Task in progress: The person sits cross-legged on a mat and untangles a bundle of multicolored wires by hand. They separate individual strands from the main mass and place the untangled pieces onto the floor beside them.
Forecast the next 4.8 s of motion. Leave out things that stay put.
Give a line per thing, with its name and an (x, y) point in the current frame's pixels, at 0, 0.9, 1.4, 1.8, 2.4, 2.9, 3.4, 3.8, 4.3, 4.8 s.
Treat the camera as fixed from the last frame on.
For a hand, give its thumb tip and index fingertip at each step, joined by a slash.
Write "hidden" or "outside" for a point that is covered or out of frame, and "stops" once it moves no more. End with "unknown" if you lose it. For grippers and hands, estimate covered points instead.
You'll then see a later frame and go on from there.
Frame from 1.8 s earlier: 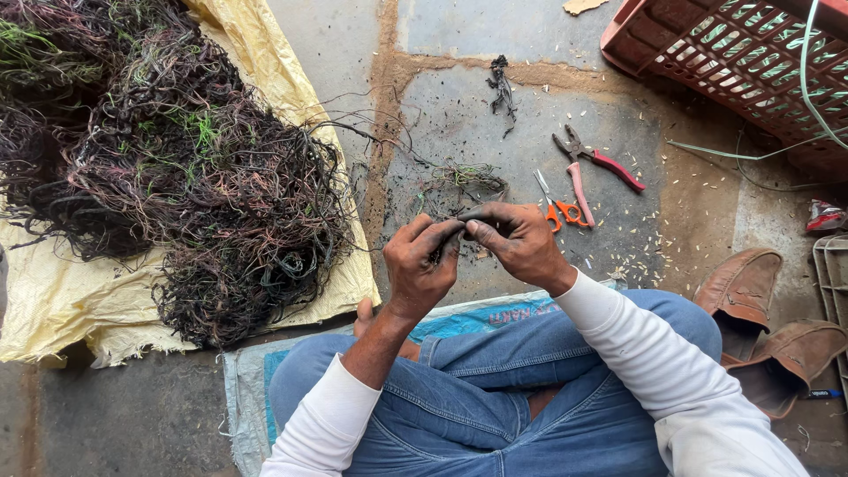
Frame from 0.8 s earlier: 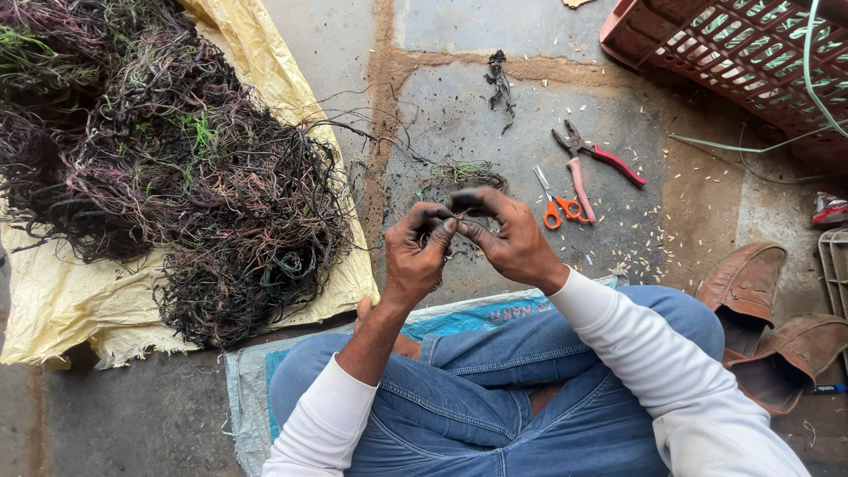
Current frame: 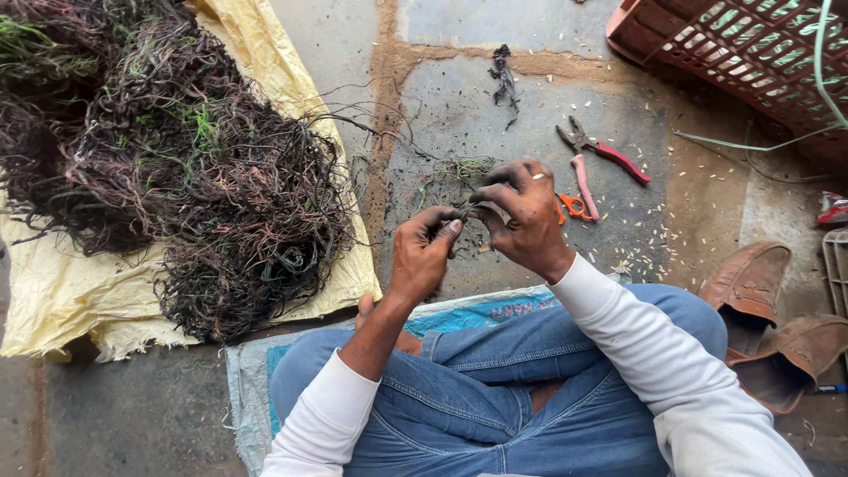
coiled copper wire bundle: (444, 244) (443, 242) (446, 237) (440, 236) (445, 242) (429, 256) (402, 228) (390, 230) (415, 242) (414, 237)
left hand: (458, 224)/(461, 218) (462, 227)/(462, 217) (466, 230)/(470, 221) (459, 224)/(462, 213) (460, 236)/(462, 221) (435, 215)/(445, 214) (381, 183)/(371, 196) (371, 187)/(352, 186) (425, 205)/(429, 195) (416, 200)/(415, 193)
right hand: (476, 210)/(477, 198) (470, 224)/(471, 210) (477, 206)/(475, 210) (473, 222)/(474, 208) (474, 227)/(474, 210) (473, 213)/(465, 187) (474, 237)/(467, 224) (481, 235)/(472, 223) (471, 218)/(467, 209) (478, 201)/(479, 157)

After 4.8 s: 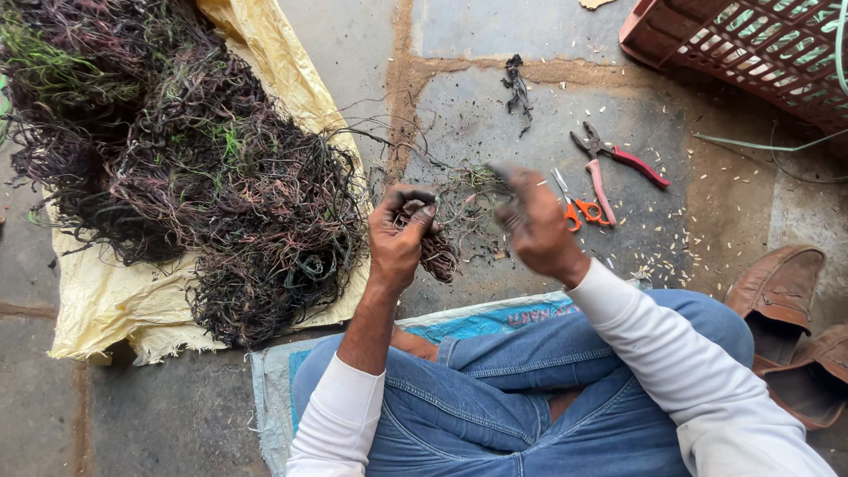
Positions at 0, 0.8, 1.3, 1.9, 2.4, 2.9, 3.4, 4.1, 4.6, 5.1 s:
coiled copper wire bundle: (431, 244) (402, 235) (436, 241) (438, 240) (451, 253) (434, 227) (487, 251) (505, 268) (491, 269) (470, 237)
left hand: (433, 208)/(431, 201) (387, 185)/(388, 178) (434, 213)/(435, 195) (440, 211)/(432, 204) (428, 210)/(428, 204) (376, 200)/(403, 178) (496, 284)/(496, 263) (519, 311)/(514, 291) (523, 306)/(510, 291) (489, 247)/(468, 226)
right hand: (492, 208)/(492, 165) (480, 255)/(477, 242) (497, 221)/(489, 212) (494, 243)/(469, 228) (465, 253)/(455, 234) (473, 245)/(459, 216) (496, 269)/(480, 228) (534, 269)/(474, 215) (482, 246)/(479, 257) (471, 189)/(471, 198)

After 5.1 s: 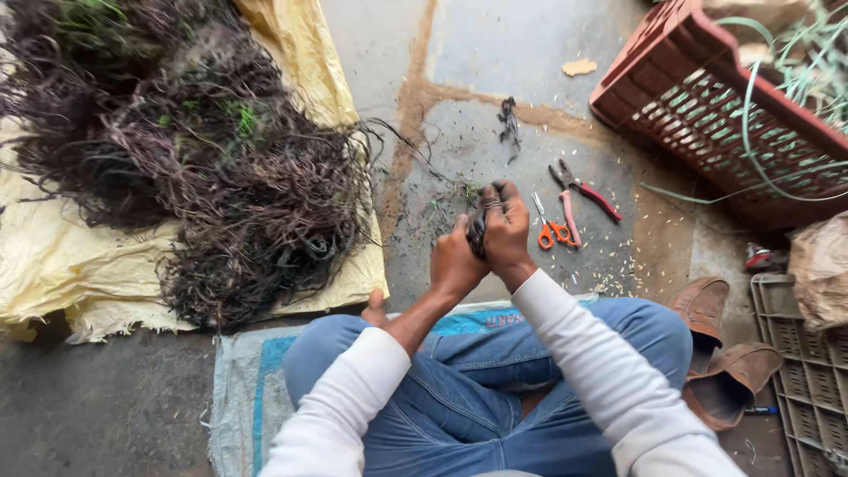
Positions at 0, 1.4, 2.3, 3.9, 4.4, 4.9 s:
coiled copper wire bundle: (477, 235) (479, 211) (605, 208) outside stops
left hand: (489, 247)/(472, 227) (484, 234)/(452, 209) (474, 210)/(466, 195) unknown
right hand: (487, 189)/(485, 197) (486, 197)/(479, 190) (610, 190)/(608, 180) outside outside unknown

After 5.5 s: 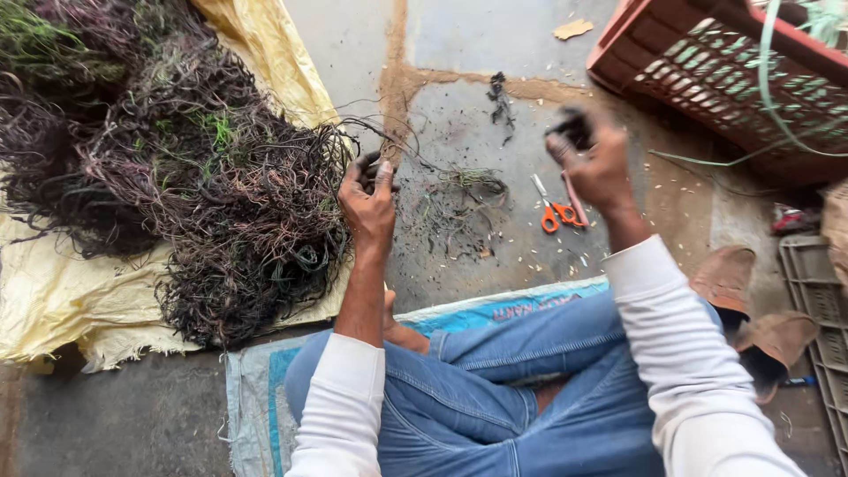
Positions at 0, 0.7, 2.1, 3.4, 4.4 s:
small tangle of green and dark strands: (464, 192) (473, 173) (501, 147) (316, 159) (301, 154)
left hand: (387, 166)/(379, 155) (402, 168)/(397, 157) (407, 185)/(359, 180) (319, 172)/(309, 162) (302, 170)/(289, 159)
right hand: (554, 140)/(564, 117) (506, 169)/(508, 162) (527, 163)/(525, 149) (490, 256)/(487, 257) (418, 188)/(410, 178)

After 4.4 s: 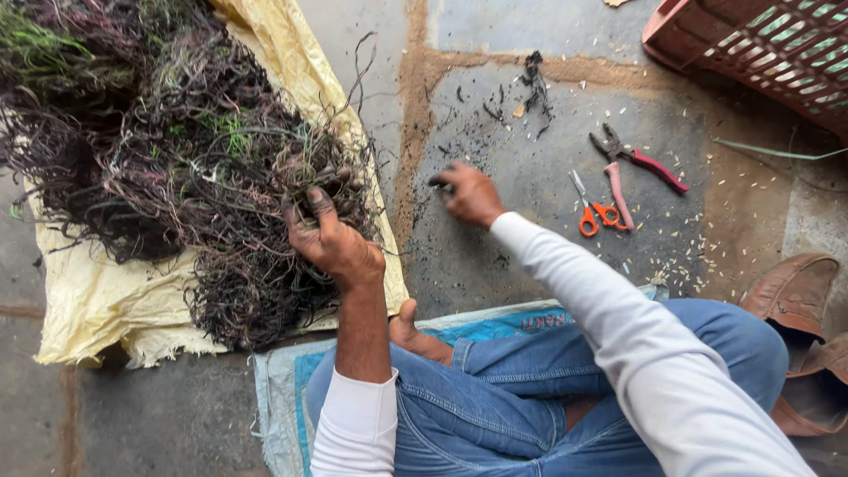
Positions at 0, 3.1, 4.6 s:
small tangle of green and dark strands: (315, 170) (334, 141) (344, 130)
red-handled pliers: (624, 160) (624, 160) (672, 197)
left hand: (316, 190)/(302, 178) (335, 160)/(308, 146) (340, 144)/(311, 138)
right hand: (443, 187)/(435, 176) outside (662, 145)/(668, 124)

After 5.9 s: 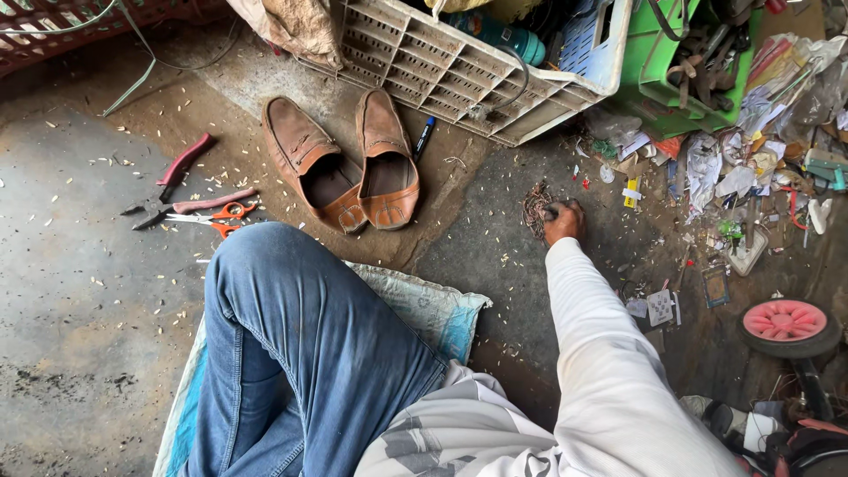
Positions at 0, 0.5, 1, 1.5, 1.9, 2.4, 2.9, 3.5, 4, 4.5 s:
right hand: (546, 204)/(546, 196) (488, 125)/(497, 115) outside (118, 373)/(126, 371) (48, 459)/(48, 455) outside outside outside outside (2, 349)/(2, 343)

